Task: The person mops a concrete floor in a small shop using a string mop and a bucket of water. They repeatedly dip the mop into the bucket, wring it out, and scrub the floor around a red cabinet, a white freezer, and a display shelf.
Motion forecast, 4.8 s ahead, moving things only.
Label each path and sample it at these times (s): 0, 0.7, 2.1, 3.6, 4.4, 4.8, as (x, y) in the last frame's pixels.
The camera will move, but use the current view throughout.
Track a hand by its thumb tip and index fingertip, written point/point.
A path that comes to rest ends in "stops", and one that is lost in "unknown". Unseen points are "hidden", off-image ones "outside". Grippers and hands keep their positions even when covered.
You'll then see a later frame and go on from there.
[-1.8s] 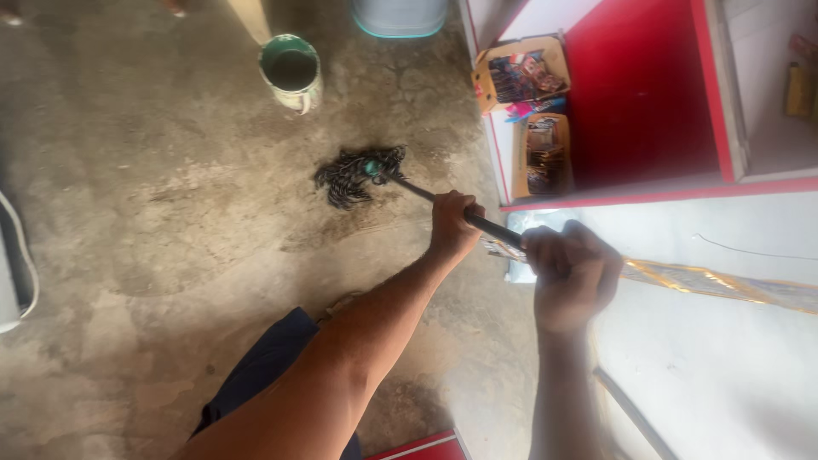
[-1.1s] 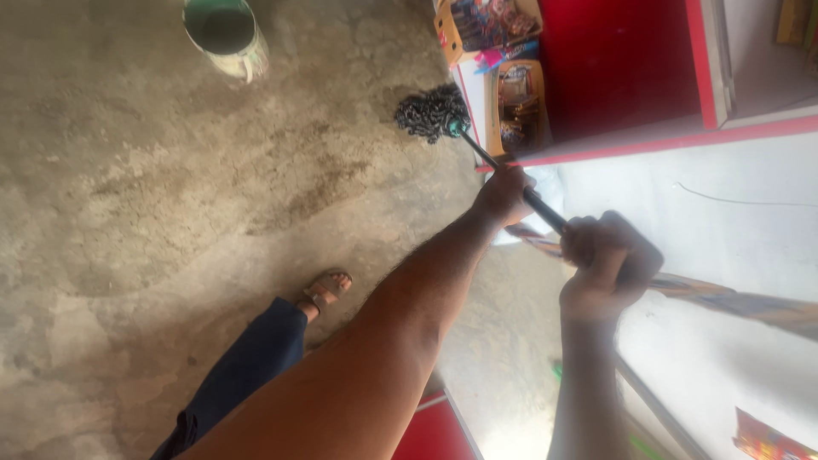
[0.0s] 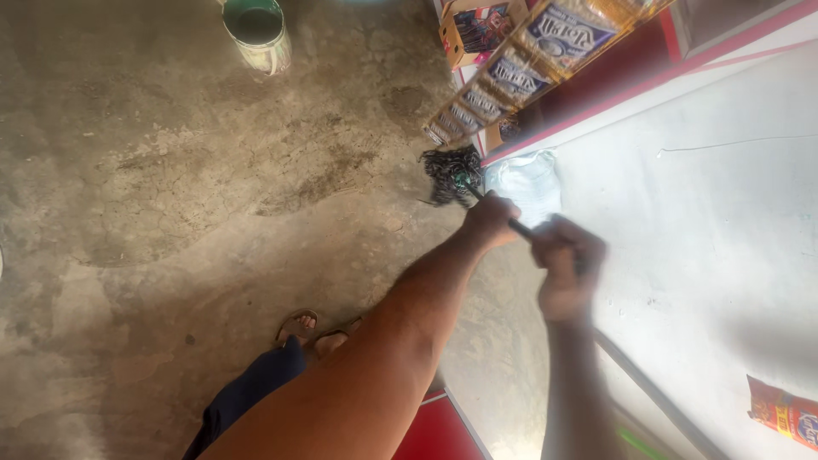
string mop with grey handle: (477, 194) (188, 225) outside outside outside outside
left hand: (521, 226)/(513, 223) (279, 215)/(281, 228) (120, 296)/(120, 299) (1, 313)/(1, 323) outside outside
right hand: (563, 230)/(552, 255) (278, 208)/(292, 235) outside outside outside outside

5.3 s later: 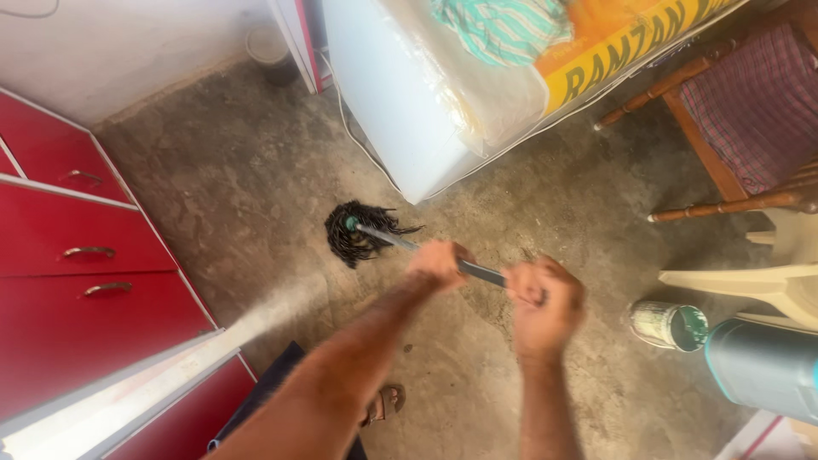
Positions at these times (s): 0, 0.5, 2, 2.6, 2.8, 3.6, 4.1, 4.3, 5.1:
string mop with grey handle: (406, 244) (390, 222) (311, 98) (304, 107) (331, 136) (248, 98) (235, 123) (173, 137) (34, 19)
left hand: (467, 268)/(471, 267) (438, 255)/(432, 247) (349, 161)/(350, 158) (352, 155)/(356, 154) (392, 161)/(393, 178) (318, 152)/(323, 145) (314, 158)/(304, 158) (268, 155)/(250, 157) (147, 29)/(152, 39)
right hand: (548, 271)/(547, 295) (435, 283)/(429, 285) (239, 97)/(250, 128) (258, 110)/(262, 139) (309, 100)/(305, 134) (247, 90)/(260, 89) (284, 154)/(290, 162) (218, 152)/(230, 141) outside

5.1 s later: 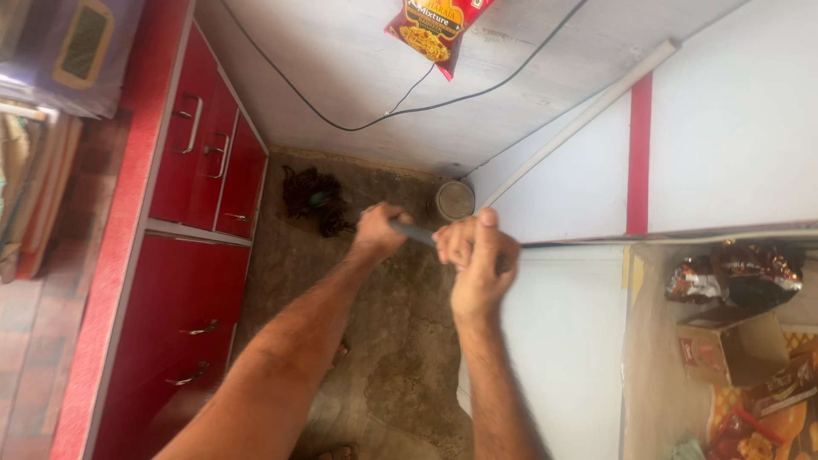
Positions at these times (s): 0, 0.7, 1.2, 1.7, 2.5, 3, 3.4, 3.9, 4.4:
string mop with grey handle: (354, 216) (385, 176) (390, 186) (341, 219) (402, 326) (404, 322) (414, 324) (471, 347) (400, 337)
left hand: (407, 220)/(399, 215) (431, 190)/(422, 195) (432, 205)/(430, 202) (376, 236)/(379, 227) (428, 307)/(426, 304) (428, 336)/(431, 329) (440, 322)/(436, 316) (482, 359)/(480, 352) (429, 351)/(427, 332)
right hand: (487, 216)/(464, 259) (532, 174)/(519, 214) (474, 192)/(460, 233) (470, 236)/(456, 270) (497, 436)/outside (547, 416)/(521, 439) (504, 429)/(481, 453) (563, 403)/(544, 437) (486, 372)/(479, 395)

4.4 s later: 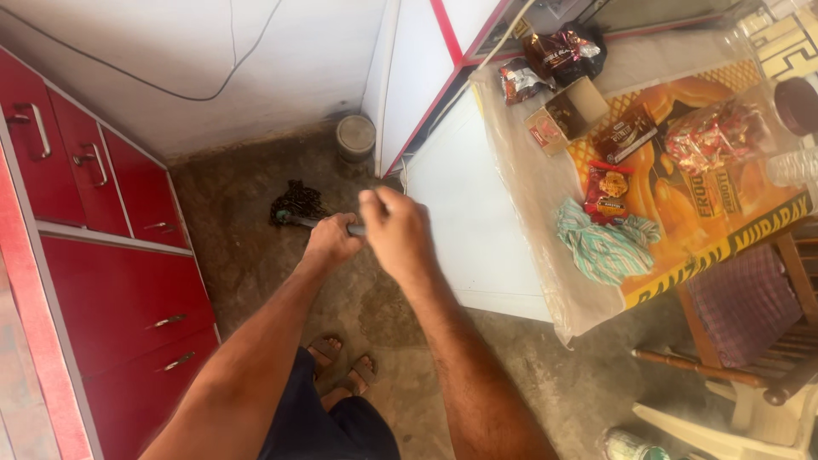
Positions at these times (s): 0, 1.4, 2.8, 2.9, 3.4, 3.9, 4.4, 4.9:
string mop with grey handle: (314, 224) (312, 234) (331, 259) (351, 247) (288, 284) (314, 284) (283, 323) (390, 300)
left hand: (360, 239)/(355, 228) (304, 250)/(328, 250) (384, 251)/(377, 250) (402, 251)/(395, 243) (349, 270)/(346, 261) (379, 264)/(371, 262) (341, 301)/(336, 280) (435, 294)/(426, 280)
right hand: (363, 194)/(369, 216) (305, 279)/(321, 278) (384, 274)/(386, 304) (397, 276)/(398, 305) (360, 275)/(369, 303) (379, 282)/(388, 316) (369, 301)/(375, 331) (452, 311)/(455, 341)

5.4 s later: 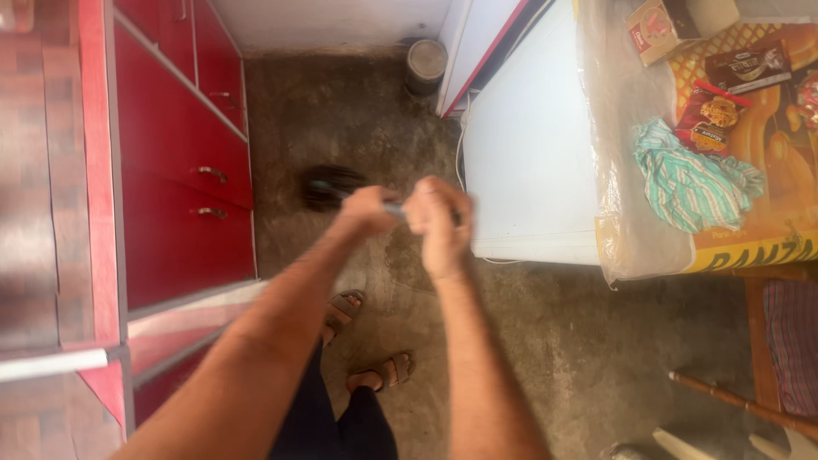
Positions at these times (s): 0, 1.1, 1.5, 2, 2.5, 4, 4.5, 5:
string mop with grey handle: (348, 197) (316, 248) (323, 272) (364, 316) (404, 331) outside outside outside
left hand: (397, 216)/(396, 215) (371, 240)/(365, 238) (378, 247)/(376, 251) (419, 287)/(409, 284) (453, 317)/(445, 309) (501, 428)/(503, 415) outside/(520, 454) (396, 457)/(389, 451)
right hand: (432, 187)/(430, 222) (403, 239)/(410, 273) (403, 232)/(415, 273) (441, 320)/(450, 357) (512, 382)/(513, 412) outside outside outside

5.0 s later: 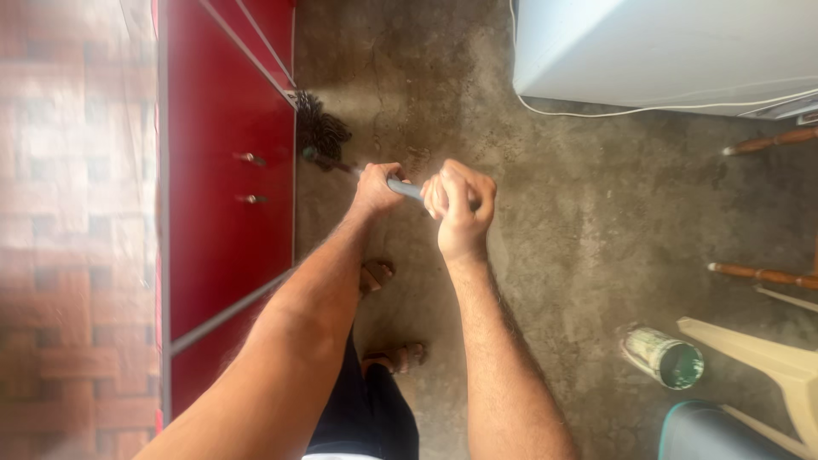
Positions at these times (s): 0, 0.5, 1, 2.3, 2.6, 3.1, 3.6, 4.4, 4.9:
string mop with grey handle: (357, 171) (345, 330) (348, 208) (534, 216) (444, 184) (376, 168) (376, 150) (461, 157) (465, 156)
left hand: (406, 188)/(399, 186) (384, 273)/(382, 273) (408, 189)/(405, 192) (550, 250)/(543, 238) (471, 214)/(468, 194) (470, 153)/(455, 136) (461, 122)/(453, 112) (439, 136)/(429, 129) (443, 133)/(431, 126)
right hand: (449, 174)/(453, 210) (388, 234)/(406, 266) (413, 216)/(426, 249) (614, 274)/(603, 296) (540, 228)/(525, 258) (421, 117)/(426, 160) (431, 105)/(427, 124) (361, 112)/(388, 133) (356, 104)/(382, 131)

